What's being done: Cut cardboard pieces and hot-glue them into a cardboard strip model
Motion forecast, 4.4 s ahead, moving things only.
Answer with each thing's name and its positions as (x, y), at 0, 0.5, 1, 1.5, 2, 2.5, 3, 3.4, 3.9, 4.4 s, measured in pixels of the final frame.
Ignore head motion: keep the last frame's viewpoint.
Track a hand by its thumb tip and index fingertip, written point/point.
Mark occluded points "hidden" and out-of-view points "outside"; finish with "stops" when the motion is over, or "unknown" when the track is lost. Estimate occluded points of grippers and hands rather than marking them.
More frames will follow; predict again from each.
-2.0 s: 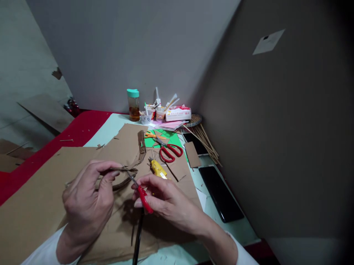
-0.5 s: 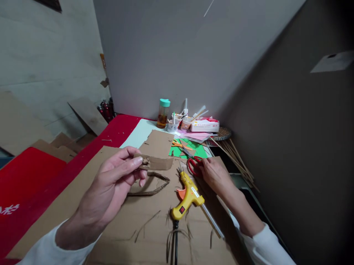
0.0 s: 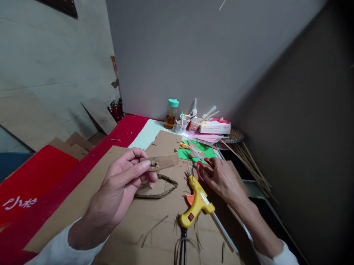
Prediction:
large red-handled scissors: (202, 162) (211, 214) (201, 222) (203, 223) (201, 226) (200, 226) (199, 228) (198, 227) (199, 226) (197, 229)
curved cardboard strip: (166, 162) (170, 164) (179, 168) (178, 170) (180, 170) (179, 169) (178, 172) (178, 173) (177, 174) (178, 176)
left hand: (156, 162)/(149, 161) (159, 165)/(150, 166) (170, 174)/(158, 174) (165, 174)/(158, 175) (167, 174)/(159, 177) (166, 171)/(155, 185) (167, 174)/(157, 184) (169, 174)/(161, 182) (170, 176)/(164, 171) (172, 178)/(166, 175)
right hand: (202, 168)/(206, 163) (195, 234)/(183, 220) (187, 238)/(176, 239) (192, 240)/(173, 241) (190, 242)/(176, 241) (188, 235)/(178, 238) (189, 235)/(182, 246) (182, 234)/(182, 245) (185, 233)/(184, 244) (185, 227)/(183, 241)

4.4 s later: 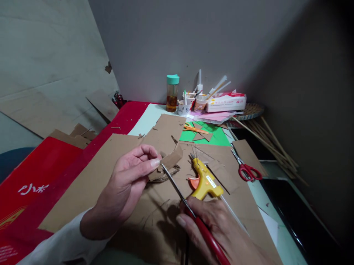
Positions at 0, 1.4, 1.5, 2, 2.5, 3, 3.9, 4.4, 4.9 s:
large red-handled scissors: (195, 216) (198, 204) (198, 205) (208, 205) (202, 202) (205, 196) (219, 215) (211, 212) (215, 231)
curved cardboard strip: (173, 158) (192, 144) (193, 144) (194, 140) (184, 146) (184, 147) (187, 163) (171, 160) (192, 179)
left hand: (164, 160)/(158, 158) (222, 261)/(192, 173) (222, 264)/(192, 174) (181, 188)/(185, 164) (170, 158)/(167, 156) (174, 164)/(171, 161) (166, 155)/(172, 161) (178, 160)/(175, 145) (174, 162)/(174, 158)
right hand: (183, 214)/(183, 226) (187, 197)/(180, 199) (188, 198)/(180, 198) (194, 193)/(193, 204) (180, 217)/(197, 210) (212, 199)/(198, 185) (212, 206)/outside (214, 190)/(200, 261) (222, 204)/outside

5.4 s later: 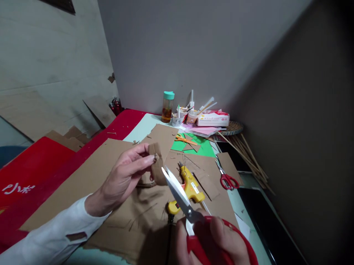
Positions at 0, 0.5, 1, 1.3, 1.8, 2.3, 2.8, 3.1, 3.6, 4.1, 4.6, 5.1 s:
large red-handled scissors: (194, 220) (188, 196) (188, 192) (191, 195) (189, 195) (190, 193) (191, 186) (196, 185) (204, 193) (228, 181) (232, 194) (229, 194)
curved cardboard strip: (158, 166) (162, 167) (164, 167) (165, 173) (170, 176) (176, 171) (183, 173) (191, 173) (190, 167) (180, 172) (185, 188) (188, 192)
left hand: (160, 157)/(160, 159) (162, 161)/(162, 164) (162, 162)/(164, 169) (165, 173)/(169, 178) (168, 175)/(172, 180) (182, 176)/(193, 174) (192, 182)/(202, 181) (200, 183)/(205, 191) (194, 166)/(195, 187) (184, 171)/(187, 171) (189, 190)/(184, 208) (193, 194)/(190, 195)
right hand: (197, 227)/outside (194, 200)/(190, 182) (193, 196)/(191, 177) (195, 196)/(190, 176) (196, 196)/(187, 193) (196, 197)/(188, 197) (200, 194)/(192, 186) (203, 193)/(196, 189) (194, 186)/(191, 195) (209, 170)/(205, 172) (203, 195)/(201, 179) (203, 193)/(205, 184)

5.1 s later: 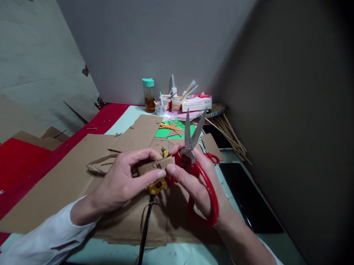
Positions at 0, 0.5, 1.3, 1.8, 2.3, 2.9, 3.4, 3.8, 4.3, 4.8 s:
large red-handled scissors: (191, 162) (193, 158) (176, 173) (163, 186) (167, 184) (169, 184) (172, 186) stops
curved cardboard strip: (155, 167) (157, 160) (147, 144) (134, 130) (150, 131) (149, 136) (149, 139) (146, 140) stops
left hand: (162, 169)/(161, 171) (146, 143)/(151, 148) (149, 144)/(146, 146) (131, 136)/(133, 142) (140, 150)/(143, 135) (136, 146)/(135, 134) (139, 147)/(135, 140) (139, 148)/(134, 140) (140, 148)/(134, 141) (142, 150)/(135, 144)
right hand: (167, 165)/(171, 157) (171, 161)/(176, 154) (151, 174)/(158, 171) (143, 190)/(157, 195) (144, 185)/(156, 192) (155, 186)/(165, 192) (158, 183)/(166, 193) (171, 182)/(172, 195) (158, 184)/(171, 193) (165, 179)/(173, 192)

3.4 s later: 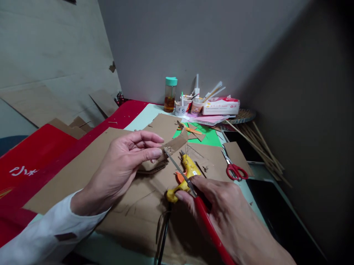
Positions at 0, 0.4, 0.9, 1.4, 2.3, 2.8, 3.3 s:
large red-handled scissors: (197, 199) (198, 196) (199, 196) (198, 196) (198, 196) (203, 188) (219, 183)
curved cardboard strip: (178, 141) (175, 143) (177, 142) (175, 142) (177, 142) (185, 133) (217, 120)
left hand: (165, 149)/(163, 141) (166, 151)/(163, 141) (167, 151)/(162, 142) (169, 153)/(163, 146) (170, 152)/(163, 146) (187, 164)/(180, 149) (272, 251)/(206, 162)
right hand: (182, 192)/(189, 206) (196, 194)/(197, 209) (181, 193)/(196, 208) (188, 189)/(197, 206) (185, 190)/(197, 206) (189, 177)/(193, 197) (208, 169)/(207, 190)

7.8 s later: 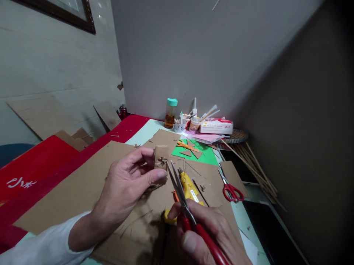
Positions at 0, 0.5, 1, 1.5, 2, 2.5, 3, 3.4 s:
large red-handled scissors: (189, 216) (187, 219) (187, 213) (186, 213) (184, 212) (182, 214) (183, 215) (182, 209)
curved cardboard strip: (161, 163) (158, 165) (167, 168) (178, 160) (176, 162) (176, 162) (178, 163) (180, 163)
left hand: (166, 169)/(161, 161) (162, 158)/(156, 156) (166, 165)/(163, 160) (159, 154)/(159, 158) (161, 161)/(160, 164) (160, 161)/(155, 171) (160, 161)/(154, 173) (162, 162)/(156, 171)
right hand: (174, 234)/(169, 230) (173, 235)/(166, 234) (176, 223)/(168, 228) (179, 223)/(164, 227) (174, 221)/(166, 231) (166, 220)/(172, 232) (169, 209)/(174, 230) (170, 210)/(183, 238)

